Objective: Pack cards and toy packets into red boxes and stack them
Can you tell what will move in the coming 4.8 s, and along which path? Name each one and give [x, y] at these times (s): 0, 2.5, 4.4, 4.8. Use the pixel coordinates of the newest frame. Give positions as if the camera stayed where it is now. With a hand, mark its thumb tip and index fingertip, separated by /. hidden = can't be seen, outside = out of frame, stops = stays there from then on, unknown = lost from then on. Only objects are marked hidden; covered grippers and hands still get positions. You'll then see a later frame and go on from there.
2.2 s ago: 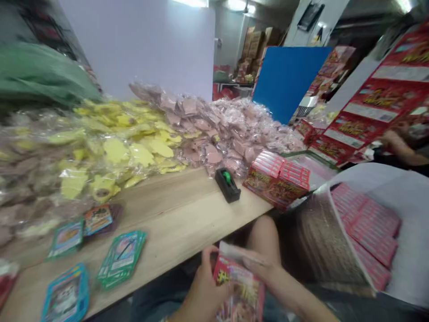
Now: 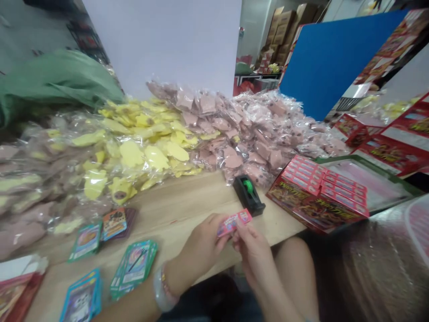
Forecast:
small red toy box: [234, 228] [341, 206] [327, 206] hidden
small red toy box: hidden [284, 184] [305, 170] [263, 307]
left hand: [226, 236]/[233, 221] [292, 158]/[291, 153] [312, 140]/[318, 149] [255, 266]/[237, 235]
right hand: [238, 222]/[237, 237] [343, 202]/[367, 202] [314, 193]/[316, 176] [275, 314]/[254, 287]

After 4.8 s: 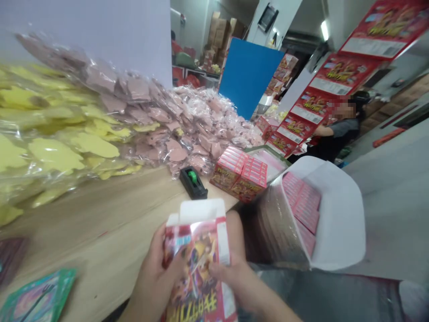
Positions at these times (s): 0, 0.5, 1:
small red toy box: [197, 268] [197, 314] outside
left hand: [190, 239]/[177, 220] [187, 279]/[189, 266] [180, 312]/[178, 270]
right hand: [204, 268]/[192, 258] [205, 264]/[197, 269] [178, 296]/[166, 282]

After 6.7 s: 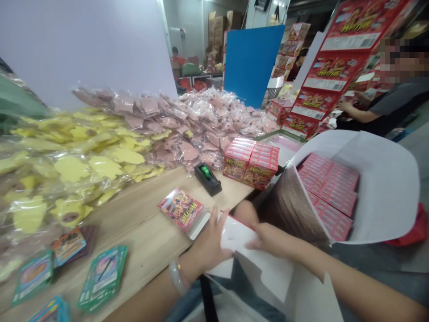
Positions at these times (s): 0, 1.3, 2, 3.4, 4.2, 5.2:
red display carton with white interior: [258, 268] [258, 287] [266, 303] [257, 278] [248, 298] [237, 298]
left hand: [233, 256]/[231, 216] [232, 256]/[239, 218] [243, 276]/[245, 245] unknown

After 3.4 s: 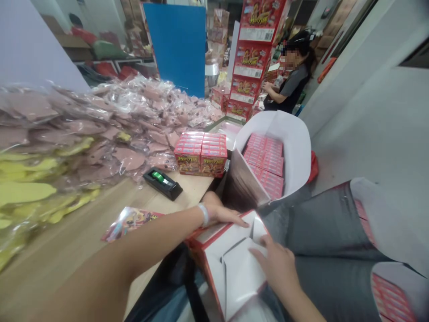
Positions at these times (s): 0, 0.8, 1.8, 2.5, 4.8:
red display carton with white interior: [231, 261] [228, 267] [223, 270] [222, 267] hidden
right hand: [254, 248]/[259, 245] [228, 240]/[250, 215] [218, 244]/[237, 214] [211, 253]/[234, 215] unknown

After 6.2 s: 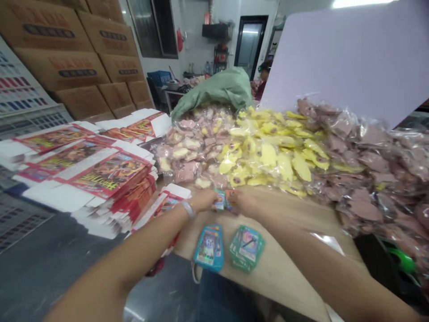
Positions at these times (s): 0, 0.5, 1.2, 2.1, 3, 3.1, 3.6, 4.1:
small red toy box: [330, 267] [330, 267] [326, 263] [297, 220] outside outside outside outside
bunch of trading cards: hidden [252, 190] [351, 210] [305, 204] hidden hidden hidden hidden
pink toy packet: hidden hidden [370, 197] [326, 208] hidden hidden hidden hidden

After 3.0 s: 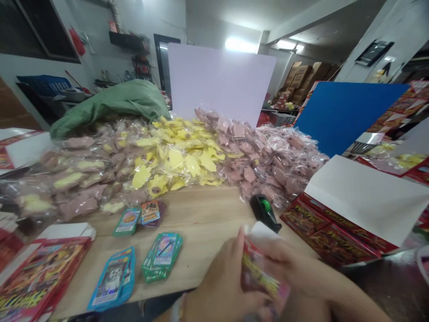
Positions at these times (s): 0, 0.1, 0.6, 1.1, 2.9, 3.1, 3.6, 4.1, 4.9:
small red toy box: [263, 279] [271, 299] outside outside hidden [232, 220] [243, 207] [281, 193] [337, 171]
small red toy box: [42, 273] [42, 273] [42, 273] [42, 273] [42, 273] [41, 280] hidden hidden [302, 225]
left hand: [259, 292]/[242, 228] [263, 310]/[246, 243] outside/[240, 273] outside/[230, 270] [195, 222]/[190, 204] [107, 232]/[93, 216] unknown
right hand: [256, 264]/[249, 270] [268, 276]/[262, 278] [281, 305]/[255, 293] [265, 310]/[245, 298] unknown

